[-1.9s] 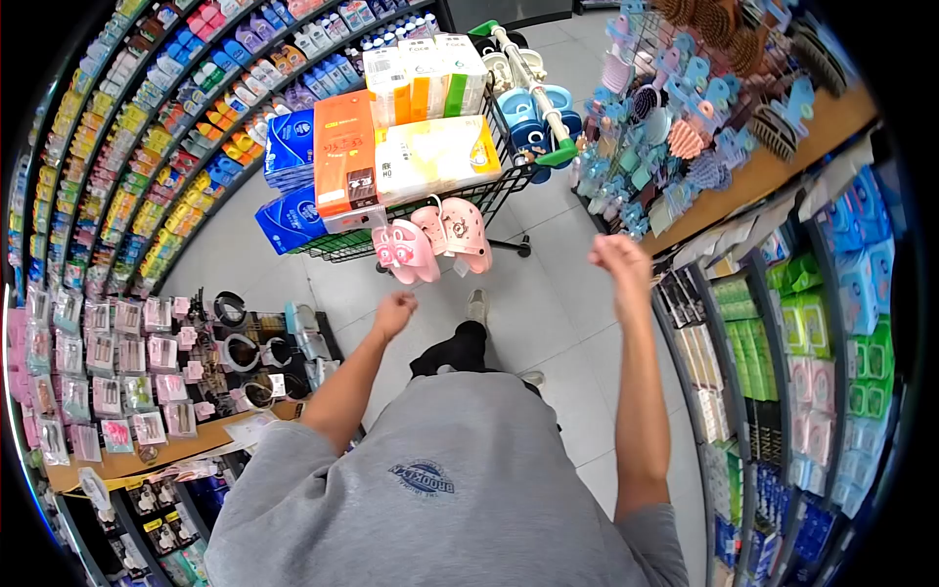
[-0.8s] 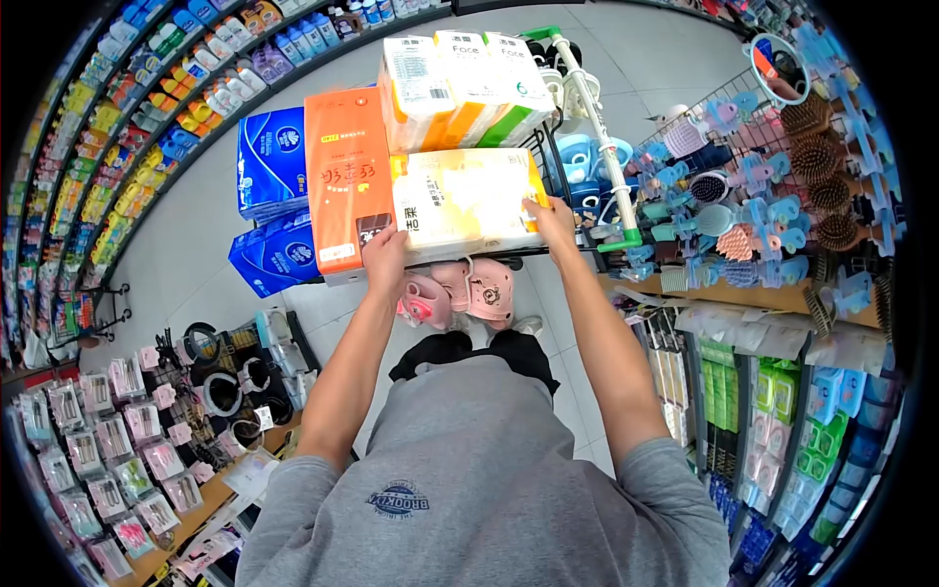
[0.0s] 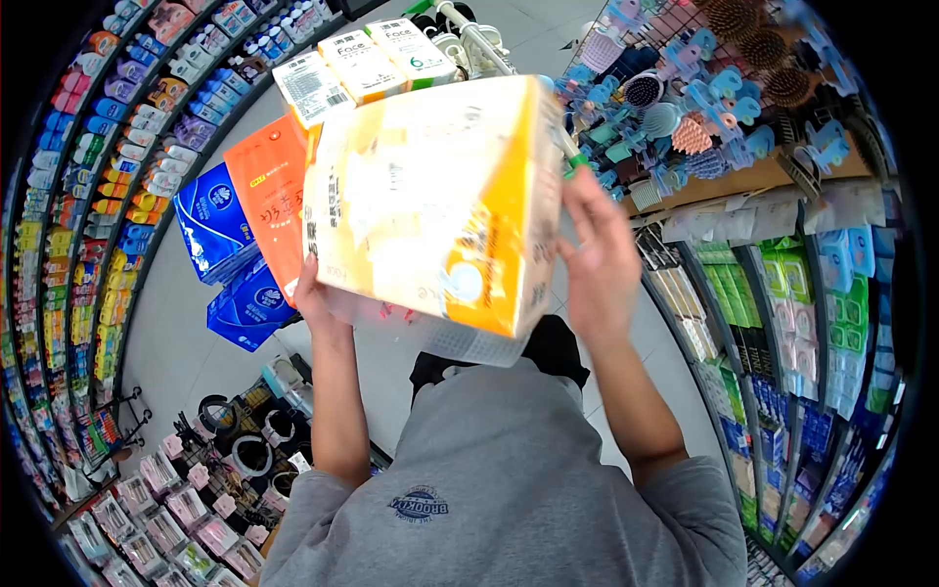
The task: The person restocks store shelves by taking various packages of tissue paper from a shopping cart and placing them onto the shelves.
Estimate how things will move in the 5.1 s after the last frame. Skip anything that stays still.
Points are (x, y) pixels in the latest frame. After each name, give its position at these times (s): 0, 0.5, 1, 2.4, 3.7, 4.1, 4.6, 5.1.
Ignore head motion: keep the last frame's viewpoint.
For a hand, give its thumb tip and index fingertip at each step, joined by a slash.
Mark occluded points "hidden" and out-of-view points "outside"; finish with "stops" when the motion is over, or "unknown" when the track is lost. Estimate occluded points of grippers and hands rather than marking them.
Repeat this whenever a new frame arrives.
yellow and white tissue pack: (433, 213) (656, 401) (751, 437) (793, 518) (787, 557) (804, 549) (816, 527) (819, 526)
left hand: (315, 252)/(329, 224) (580, 300)/(584, 287) (719, 435)/(718, 408) (794, 510)/(801, 500) (789, 555)/(797, 548) (800, 550)/(810, 546) (808, 535)/(812, 533) (808, 535)/(813, 532)
right hand: (596, 233)/(570, 181) (707, 399)/(685, 360) (751, 464)/(756, 431) (778, 535)/(780, 531) (780, 564)/(779, 564) (796, 557)/(798, 558) (807, 538)/(809, 538) (806, 538)/(810, 535)

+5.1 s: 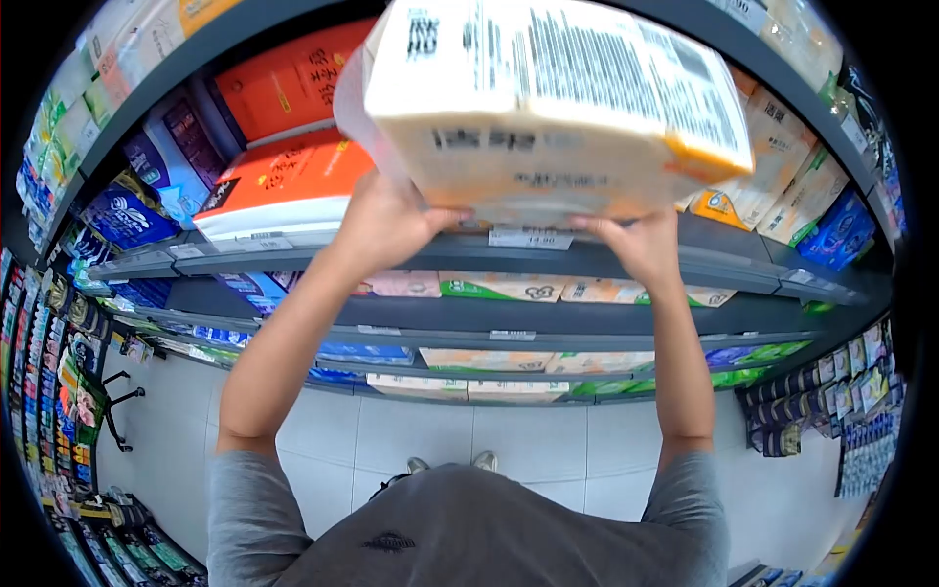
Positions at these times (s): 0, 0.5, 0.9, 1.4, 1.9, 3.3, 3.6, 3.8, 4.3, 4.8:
yellow and white tissue pack: (546, 117) (535, 117) (550, 128) (573, 110) (573, 110) hidden hidden hidden hidden hidden
left hand: (463, 212)/(453, 164) (474, 174)/(441, 105) (468, 163)/(442, 97) (331, 415)/(324, 397) (263, 562)/(265, 565) (181, 498)/(186, 500) (113, 457)/(116, 460) (106, 443)/(109, 446) (107, 460)/(109, 461) (81, 428)/(84, 432)
right hand: (576, 216)/(603, 174) (563, 180)/(600, 137) (559, 178)/(599, 144) (390, 419)/(398, 391) (260, 408)/(263, 402) (188, 382)/(189, 385) (130, 381)/(132, 382) (131, 390)/(133, 389) (107, 379)/(110, 378) (80, 394)/(83, 395)

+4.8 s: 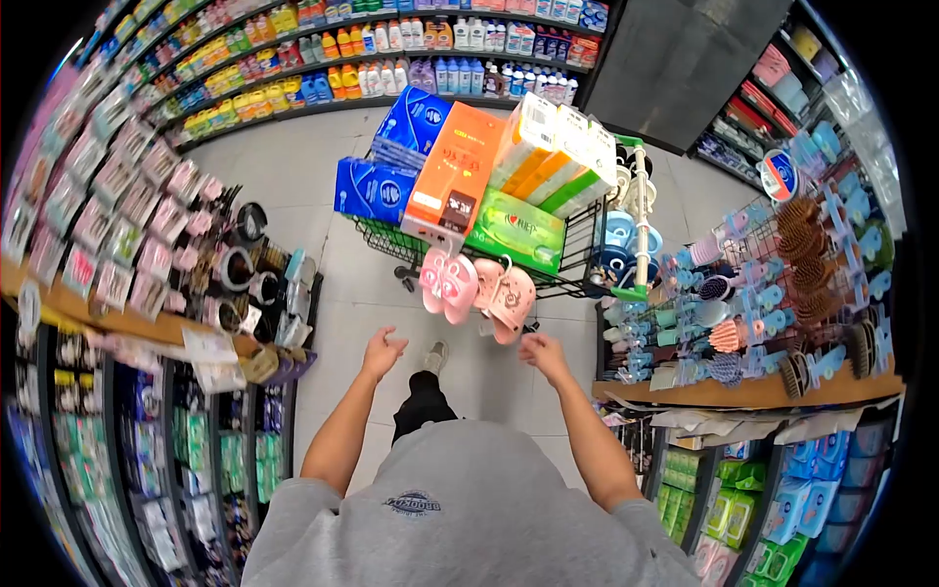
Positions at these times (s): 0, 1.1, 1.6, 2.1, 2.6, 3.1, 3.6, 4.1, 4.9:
long orange tissue pack: (453, 173) (463, 163) (447, 173) (450, 242) (561, 461) outside outside hidden hidden
left hand: (406, 337)/(397, 327) (433, 184)/(418, 186) (417, 208)/(406, 202) (415, 236)/(428, 236) (539, 426)/(558, 427) outside outside unknown
right hand: (523, 338)/(521, 339) (477, 197)/(480, 205) (468, 211)/(472, 207) (471, 289)/(491, 279) (545, 556)/(573, 536) outside unknown

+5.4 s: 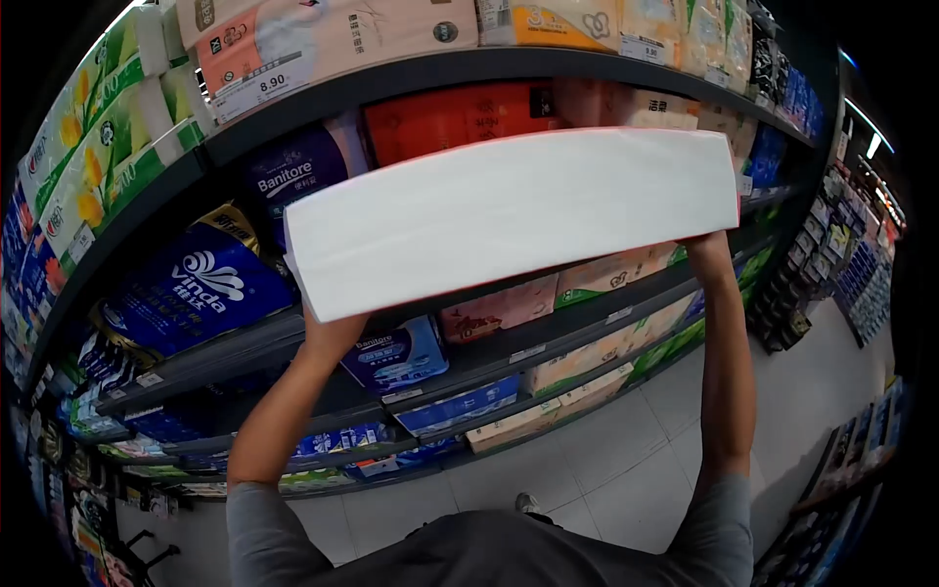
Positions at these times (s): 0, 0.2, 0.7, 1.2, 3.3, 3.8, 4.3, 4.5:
long orange tissue pack: (514, 213) (509, 175) (507, 169) (509, 158) (435, 177) hidden hidden hidden
left hand: (388, 265)/(368, 233) (419, 230)/(397, 209) (415, 194)/(383, 178) (427, 191)/(389, 146) outside outside outside outside
right hand: (674, 216)/(678, 188) (636, 182)/(632, 163) (604, 163)/(637, 128) (585, 180)/(604, 132) (457, 541)/(462, 540) (160, 534)/(165, 535) (202, 546)/(205, 545) (185, 529)/(189, 529)

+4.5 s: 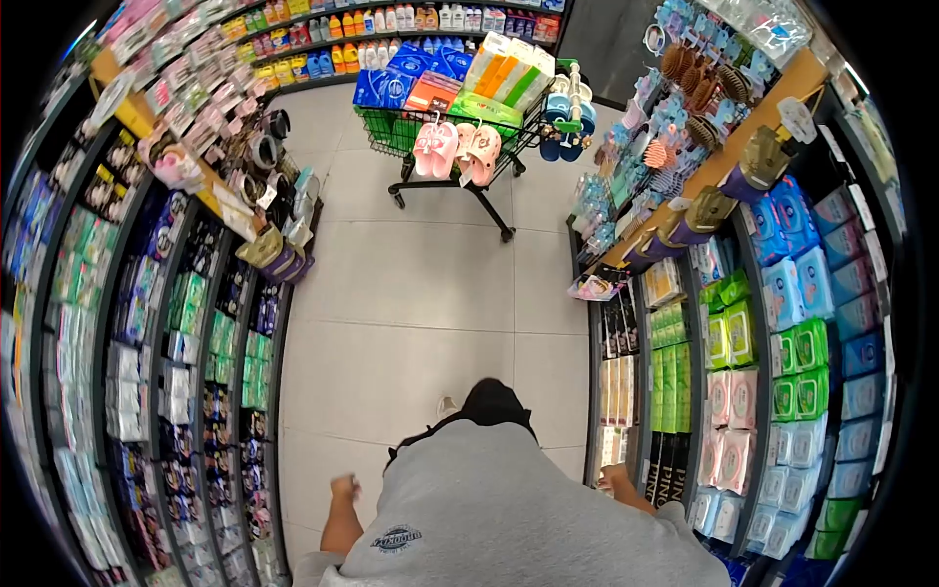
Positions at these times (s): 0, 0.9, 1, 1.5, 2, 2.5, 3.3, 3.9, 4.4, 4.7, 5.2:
blue Vinda tissue pack: (450, 60) (450, 60) (450, 60) (450, 60) (450, 60) (450, 60) (412, 224) (403, 246) (449, 323) (523, 448) (613, 559)
green shopping cart: (467, 128) (468, 112) (467, 112) (465, 121) (458, 143) (449, 193) (461, 270) (469, 281) (623, 382) stops
left hand: (353, 467)/(354, 473) (324, 302)/(325, 309) (326, 303)/(326, 310) (368, 203)/(364, 208) (354, 239)/(350, 242) (364, 290)/(365, 291) (407, 234)/(380, 231) (391, 243)/(392, 245) (428, 389)/(442, 359) (493, 515)/(513, 485) (628, 561)/(639, 544)
right hand: (597, 463)/(595, 469) (469, 124)/(478, 119) (467, 123)/(477, 120) (453, 135)/(464, 138) (441, 168)/(454, 171) (451, 227)/(465, 228) (471, 321)/(487, 319) (473, 342)/(492, 329) (450, 399)/(475, 390) (509, 539)/(541, 524) outside

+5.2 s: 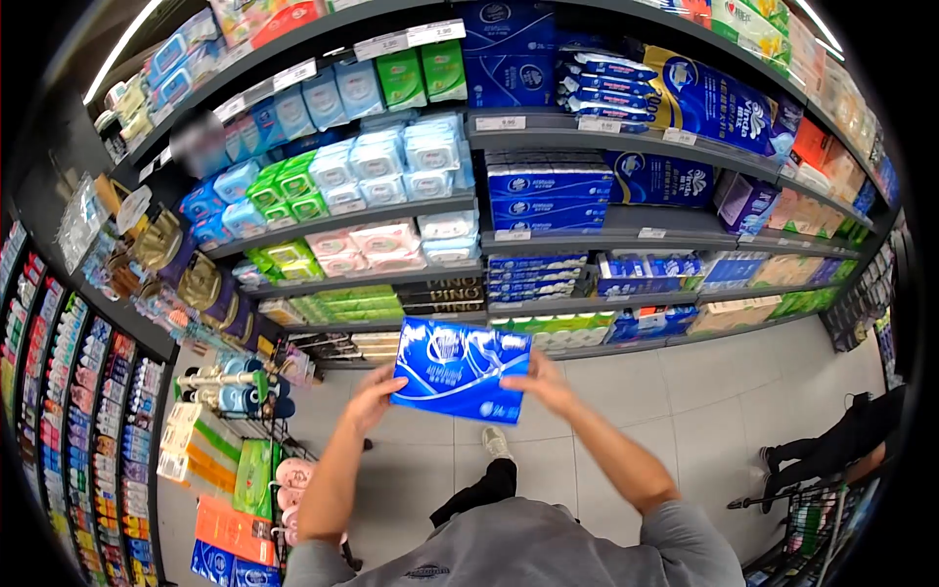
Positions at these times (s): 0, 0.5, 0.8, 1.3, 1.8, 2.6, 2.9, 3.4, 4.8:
blue Vinda tissue pack: (461, 370) (511, 106) (515, 77) (510, 93) (509, 93) (511, 87) (511, 87) (511, 87) hidden
blue Vinda tissue pack: (252, 575) (252, 575) (252, 575) (252, 575) (252, 575) (252, 575) (252, 575) (252, 575) outside
left hand: (402, 378)/(406, 359) (455, 130)/(437, 87) (471, 103)/(456, 66) (478, 108)/(464, 77) (475, 110)/(466, 92) (446, 205)/(451, 213) (472, 521)/(460, 522) (425, 415)/(415, 413) outside
right hand: (503, 378)/(513, 343) (558, 114)/(568, 51) (562, 77)/(564, 29) (564, 87)/(559, 52) (559, 82)/(554, 68) (552, 270)/(553, 266) (651, 428)/(655, 427) (502, 307)/(502, 308) (232, 575)/(237, 570)

